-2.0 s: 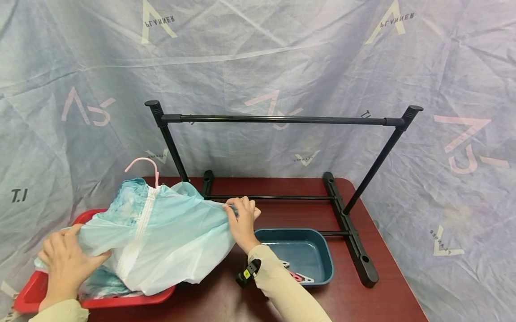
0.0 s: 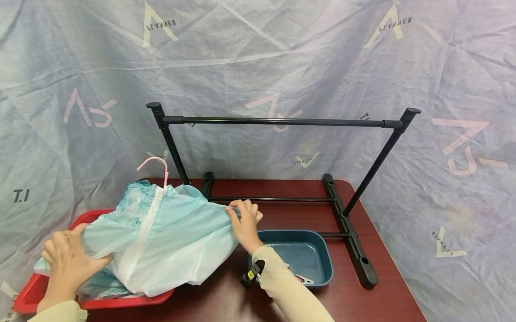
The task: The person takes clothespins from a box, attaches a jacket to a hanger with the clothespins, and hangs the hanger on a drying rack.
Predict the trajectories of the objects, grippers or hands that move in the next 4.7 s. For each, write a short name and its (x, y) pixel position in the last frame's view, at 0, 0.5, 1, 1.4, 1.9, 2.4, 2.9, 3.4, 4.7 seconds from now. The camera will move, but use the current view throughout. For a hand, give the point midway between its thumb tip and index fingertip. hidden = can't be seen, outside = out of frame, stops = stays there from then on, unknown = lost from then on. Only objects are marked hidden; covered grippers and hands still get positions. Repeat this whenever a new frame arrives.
right hand: (227, 209) (227, 208) (228, 209) (228, 208) (230, 209) (231, 209) (233, 210) (234, 213) (245, 220)

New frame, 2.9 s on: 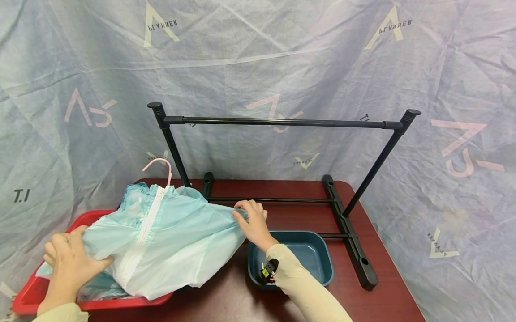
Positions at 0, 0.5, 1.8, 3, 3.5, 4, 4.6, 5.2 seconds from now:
right hand: (233, 210) (234, 214) (245, 221) (257, 233) (259, 241) (265, 248) (269, 257) (275, 263)

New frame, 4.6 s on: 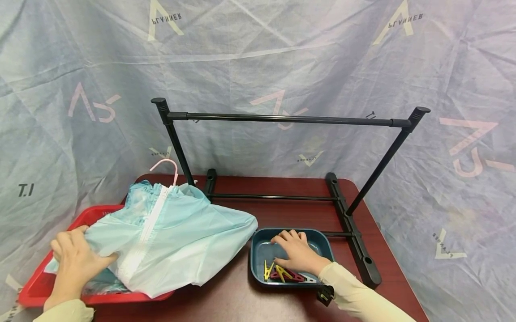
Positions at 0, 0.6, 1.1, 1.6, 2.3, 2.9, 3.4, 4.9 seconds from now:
right hand: (272, 255) (278, 260) (282, 267) (282, 273) (286, 278) (286, 279) (287, 278) (289, 270)

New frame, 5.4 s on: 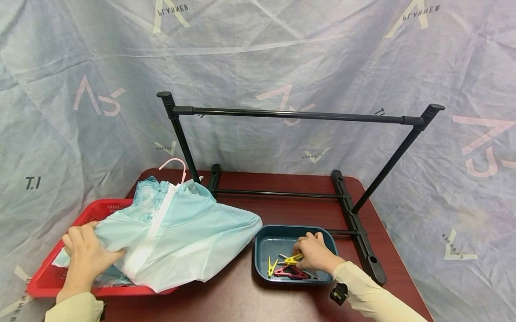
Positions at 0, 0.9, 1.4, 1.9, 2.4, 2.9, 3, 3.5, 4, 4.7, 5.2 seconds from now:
yellow clothespin: (293, 259) (293, 248) (293, 242) (293, 238) (293, 233) (291, 229) (291, 229) (290, 227) (288, 225) (287, 221) (285, 218)
right hand: (295, 264) (295, 253) (294, 246) (294, 241) (293, 236) (292, 233) (292, 232) (291, 231) (289, 229) (289, 224) (287, 222)

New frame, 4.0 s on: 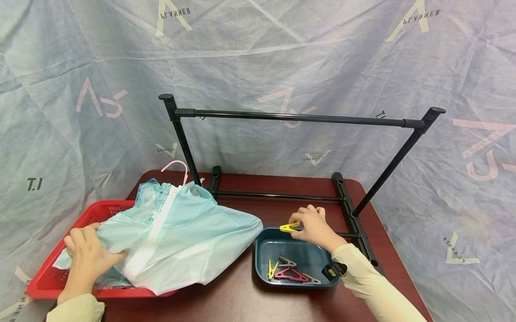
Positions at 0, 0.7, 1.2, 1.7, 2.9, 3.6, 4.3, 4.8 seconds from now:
yellow clothespin: (289, 227) (288, 223) (286, 221) (284, 218) (276, 213) (269, 209) (262, 206) (257, 203)
right hand: (290, 231) (290, 226) (288, 224) (285, 222) (278, 217) (271, 214) (264, 210) (259, 207)

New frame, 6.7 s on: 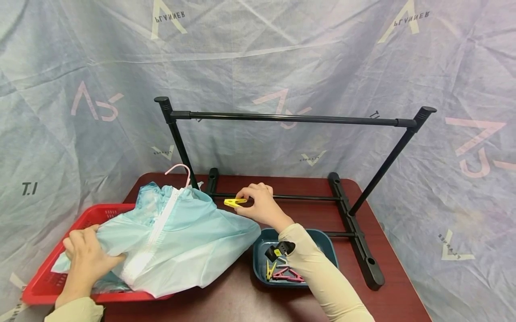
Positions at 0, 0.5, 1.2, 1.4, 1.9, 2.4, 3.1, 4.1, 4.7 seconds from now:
yellow clothespin: (235, 203) (230, 205) (220, 209) (218, 210) (212, 210) (208, 211) (203, 212) (198, 211) (194, 213)
right hand: (237, 206) (231, 208) (221, 212) (219, 213) (213, 213) (208, 213) (204, 214) (199, 213) (194, 215)

